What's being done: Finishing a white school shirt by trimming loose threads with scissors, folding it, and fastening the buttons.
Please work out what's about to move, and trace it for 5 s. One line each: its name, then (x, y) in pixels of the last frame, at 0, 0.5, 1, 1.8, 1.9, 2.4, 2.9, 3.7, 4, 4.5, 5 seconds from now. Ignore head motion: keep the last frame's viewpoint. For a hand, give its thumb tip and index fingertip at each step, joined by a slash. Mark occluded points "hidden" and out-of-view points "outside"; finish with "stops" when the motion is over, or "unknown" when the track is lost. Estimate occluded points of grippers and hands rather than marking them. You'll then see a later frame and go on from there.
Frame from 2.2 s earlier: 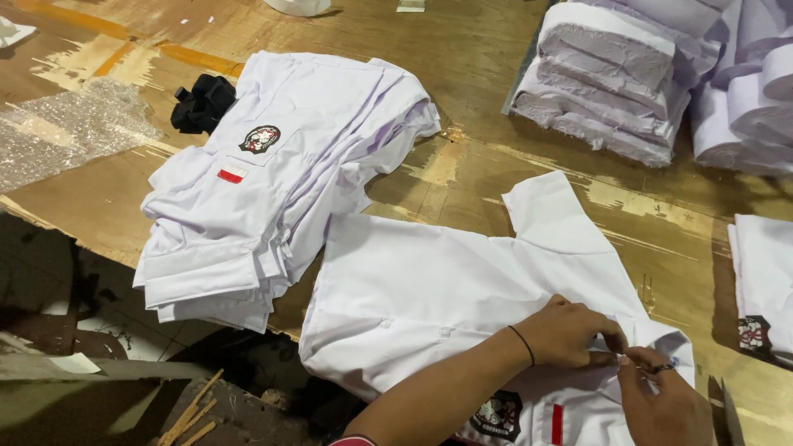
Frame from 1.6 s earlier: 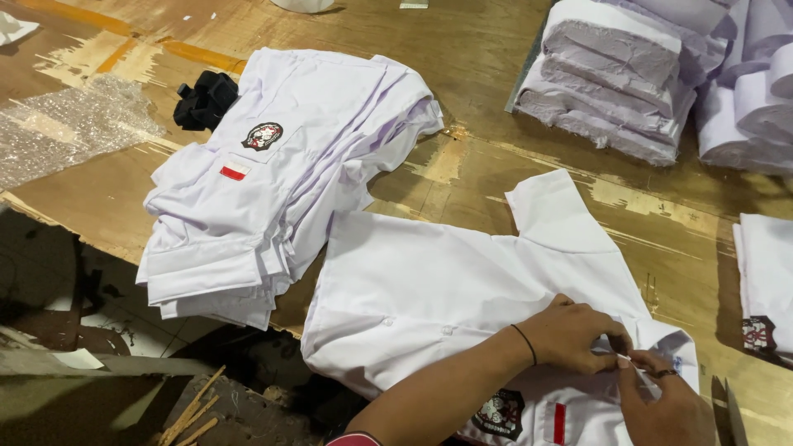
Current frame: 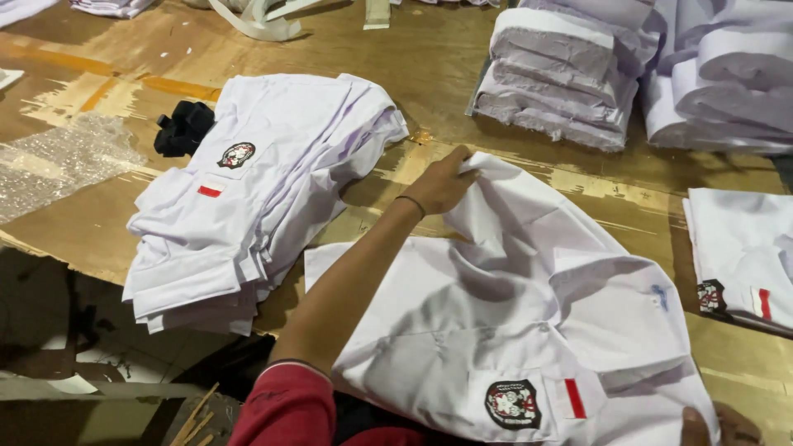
white short-sleeved school shirt: (502, 332) (525, 413) (525, 402) (481, 345) (481, 345) (483, 334) stops
left hand: (478, 174)/(473, 165) (281, 307)/(275, 255) (261, 267)/(253, 222) (462, 254)/(467, 245) (477, 248)/(475, 241) (497, 243)/(496, 230) (492, 237)/(494, 228) (497, 225)/(499, 222) (488, 234)/(501, 222) (488, 233)/(494, 217) (489, 233)/(495, 218)

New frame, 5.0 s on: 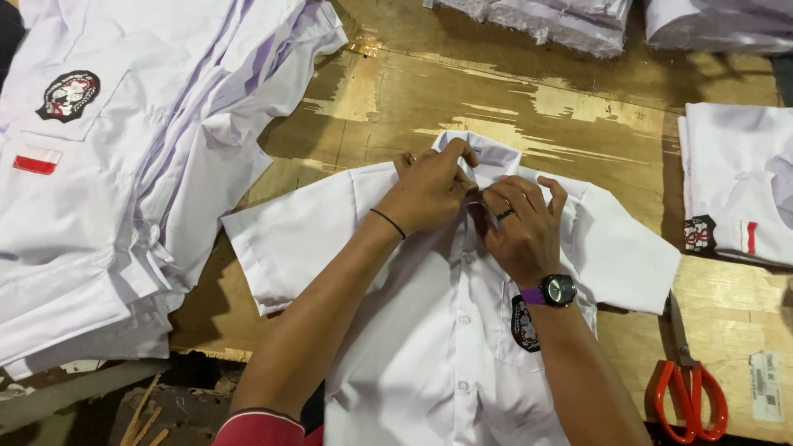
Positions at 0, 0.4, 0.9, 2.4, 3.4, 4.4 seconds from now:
left hand: (464, 188)/(471, 168) (463, 207)/(476, 176) (459, 199)/(469, 181) (460, 203)/(466, 197) (457, 195)/(466, 184) (474, 184)/(468, 193)

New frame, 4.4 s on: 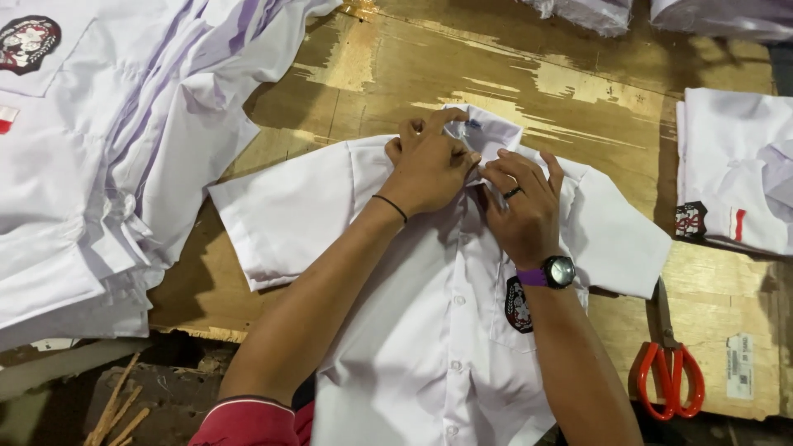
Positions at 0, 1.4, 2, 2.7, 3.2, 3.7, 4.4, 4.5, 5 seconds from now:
left hand: (474, 162)/(466, 172) (475, 175)/(476, 174) (479, 176)/(479, 177) (477, 174)/(475, 175) (476, 171)/(474, 163) (515, 238)/(490, 243) (458, 181)/(458, 175) (461, 176)/(455, 174) (473, 176)/(463, 174)
right hand: (477, 177)/(482, 175) (491, 176)/(486, 175) (489, 178)/(501, 179) (494, 176)/(497, 192) (490, 186)/(495, 191) (496, 230)/(498, 226) (516, 191)/(506, 196) (509, 190)/(503, 193) (488, 188)/(485, 188)

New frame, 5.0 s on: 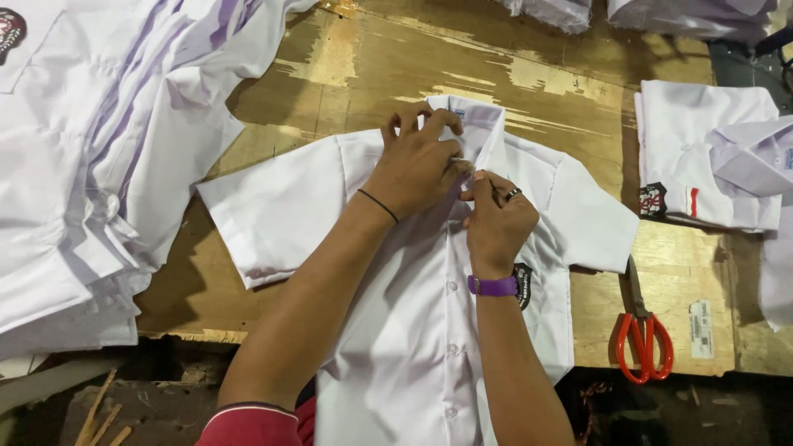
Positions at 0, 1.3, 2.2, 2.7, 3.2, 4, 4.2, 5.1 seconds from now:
left hand: (461, 166)/(451, 165) (452, 178)/(450, 172) (467, 173)/(464, 174) (462, 172)/(459, 175) stops
right hand: (477, 177)/(473, 178) (472, 181)/(479, 182) (472, 180)/(473, 180) (472, 179)/(468, 185) (473, 183)/(470, 175) (477, 189)/(474, 179) (476, 189)/(474, 180) (471, 186)/(467, 202)

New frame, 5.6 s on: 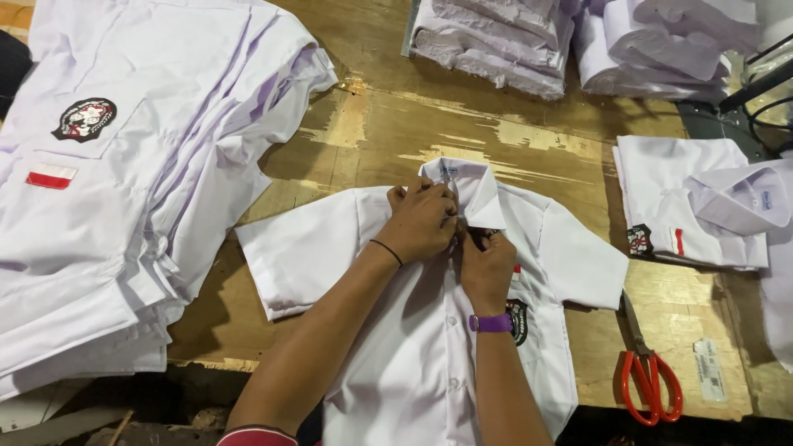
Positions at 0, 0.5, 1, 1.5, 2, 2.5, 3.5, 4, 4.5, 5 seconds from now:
left hand: (452, 222)/(451, 220) (450, 218)/(449, 219) (448, 217)/(450, 217) (454, 227)/(451, 217) (457, 239)/(461, 222) (462, 219)/(464, 227) (469, 228)/(465, 228) (452, 220)/(451, 211) (457, 219)/(452, 217) (452, 224)/(448, 217)
right hand: (469, 230)/(463, 251) (467, 228)/(462, 250) (468, 228)/(468, 248) (470, 228)/(467, 239) (478, 223)/(475, 240) (480, 222)/(482, 244) (479, 217)/(480, 238) (474, 226)/(481, 249) (470, 225)/(466, 245) (471, 222)/(471, 247)

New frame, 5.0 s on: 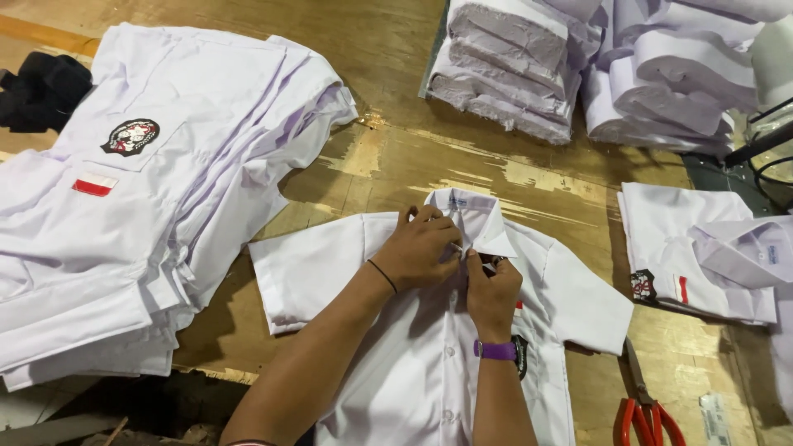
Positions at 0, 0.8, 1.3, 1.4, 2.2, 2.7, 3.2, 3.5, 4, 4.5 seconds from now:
left hand: (457, 256)/(454, 248) (453, 259)/(458, 246) (449, 256)/(457, 242) (447, 254)/(456, 242) (450, 253)/(458, 244) (456, 254)/(461, 247) (453, 253)/(462, 247) (453, 255)/(464, 247) (452, 251)/(462, 239) (449, 251)/(464, 232)
right hand: (475, 255)/(475, 279) (478, 258)/(472, 270) (475, 264)/(470, 270) (473, 263)/(469, 267) (471, 258)/(467, 278) (467, 256)/(461, 267) (466, 258)/(468, 278) (472, 256)/(471, 277) (481, 262)/(474, 266) (478, 261)/(470, 270)

